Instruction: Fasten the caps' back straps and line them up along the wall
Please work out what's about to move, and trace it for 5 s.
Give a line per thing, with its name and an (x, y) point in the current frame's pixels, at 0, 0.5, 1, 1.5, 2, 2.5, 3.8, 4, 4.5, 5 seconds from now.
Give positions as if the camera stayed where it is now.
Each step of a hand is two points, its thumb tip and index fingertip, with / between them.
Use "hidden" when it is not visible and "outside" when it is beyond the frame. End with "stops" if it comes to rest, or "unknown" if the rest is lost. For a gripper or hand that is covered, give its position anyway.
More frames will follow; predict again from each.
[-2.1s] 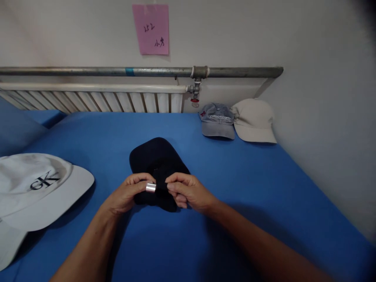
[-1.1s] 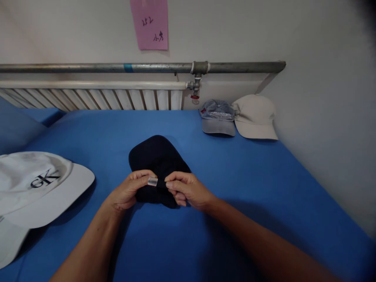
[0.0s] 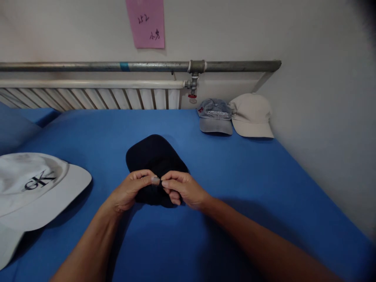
navy baseball cap: (157, 167) (157, 168) (157, 167) (157, 168) (157, 168) (157, 168) (156, 172) (156, 173) stops
left hand: (158, 176)/(155, 182) (156, 176)/(152, 183) (158, 177)/(149, 185) (155, 180)/(149, 185) (152, 181)/(152, 184) (145, 183)/(146, 181) (143, 202)/(132, 208) (144, 207)/(130, 212) (141, 200)/(149, 191) (149, 208)/(148, 211)
right hand: (162, 182)/(162, 183) (163, 185)/(164, 180) (161, 186)/(164, 182) (162, 190)/(160, 184) (164, 188)/(159, 185) (154, 193)/(151, 186) (153, 206)/(155, 204) (152, 202)/(159, 206) (157, 195)/(145, 191) (154, 204)/(151, 207)

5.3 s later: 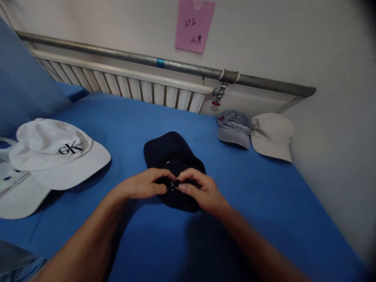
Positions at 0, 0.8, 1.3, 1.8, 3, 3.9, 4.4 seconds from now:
left hand: (167, 189)/(175, 185) (171, 179)/(174, 167) (171, 181)/(175, 169) (172, 182)/(176, 170) (172, 180)/(174, 170) (170, 184)/(172, 177) (176, 186)/(177, 181)
right hand: (178, 186)/(178, 184) (184, 183)/(180, 188) (183, 184)/(180, 187) (181, 186)/(181, 192) (179, 185)/(175, 175) (177, 192)/(174, 185) (184, 187)/(186, 189)

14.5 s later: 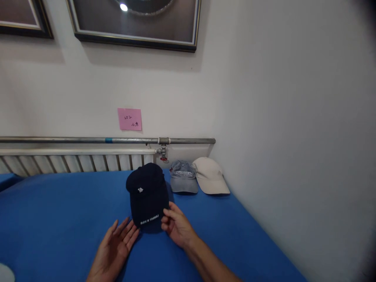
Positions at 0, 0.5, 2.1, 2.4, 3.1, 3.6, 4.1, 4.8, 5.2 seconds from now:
navy baseball cap: (148, 196) hidden (156, 178) stops
white CK baseball cap: (5, 273) (5, 273) (5, 273) (5, 273) outside outside outside outside outside
left hand: (123, 222)/(130, 216) (126, 222)/(129, 214) (133, 222)/(132, 215) (102, 238)/(101, 233) outside (104, 232)/(100, 226) outside (108, 277)/(112, 276) (116, 272)/(117, 263)

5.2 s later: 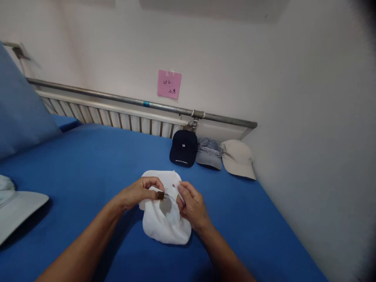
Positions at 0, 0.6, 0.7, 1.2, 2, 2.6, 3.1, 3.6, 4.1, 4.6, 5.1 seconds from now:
left hand: (162, 197)/(162, 193) (158, 189)/(159, 187) (159, 189)/(159, 188) (159, 190)/(159, 190) (158, 190)/(159, 189) (160, 190)/(159, 189) (161, 191)/(160, 189) (161, 192)/(160, 190) (163, 192)/(161, 190) (164, 190)/(160, 189) (165, 195)/(163, 190)
right hand: (177, 184)/(172, 187) (170, 191)/(170, 195) (170, 191)/(171, 195) (170, 192)/(172, 196) (170, 194)/(171, 197) (170, 195)/(173, 198) (169, 196)/(171, 198) (169, 197)/(168, 200) (168, 197)/(168, 200) (168, 194)/(170, 198) (171, 198)/(172, 195)

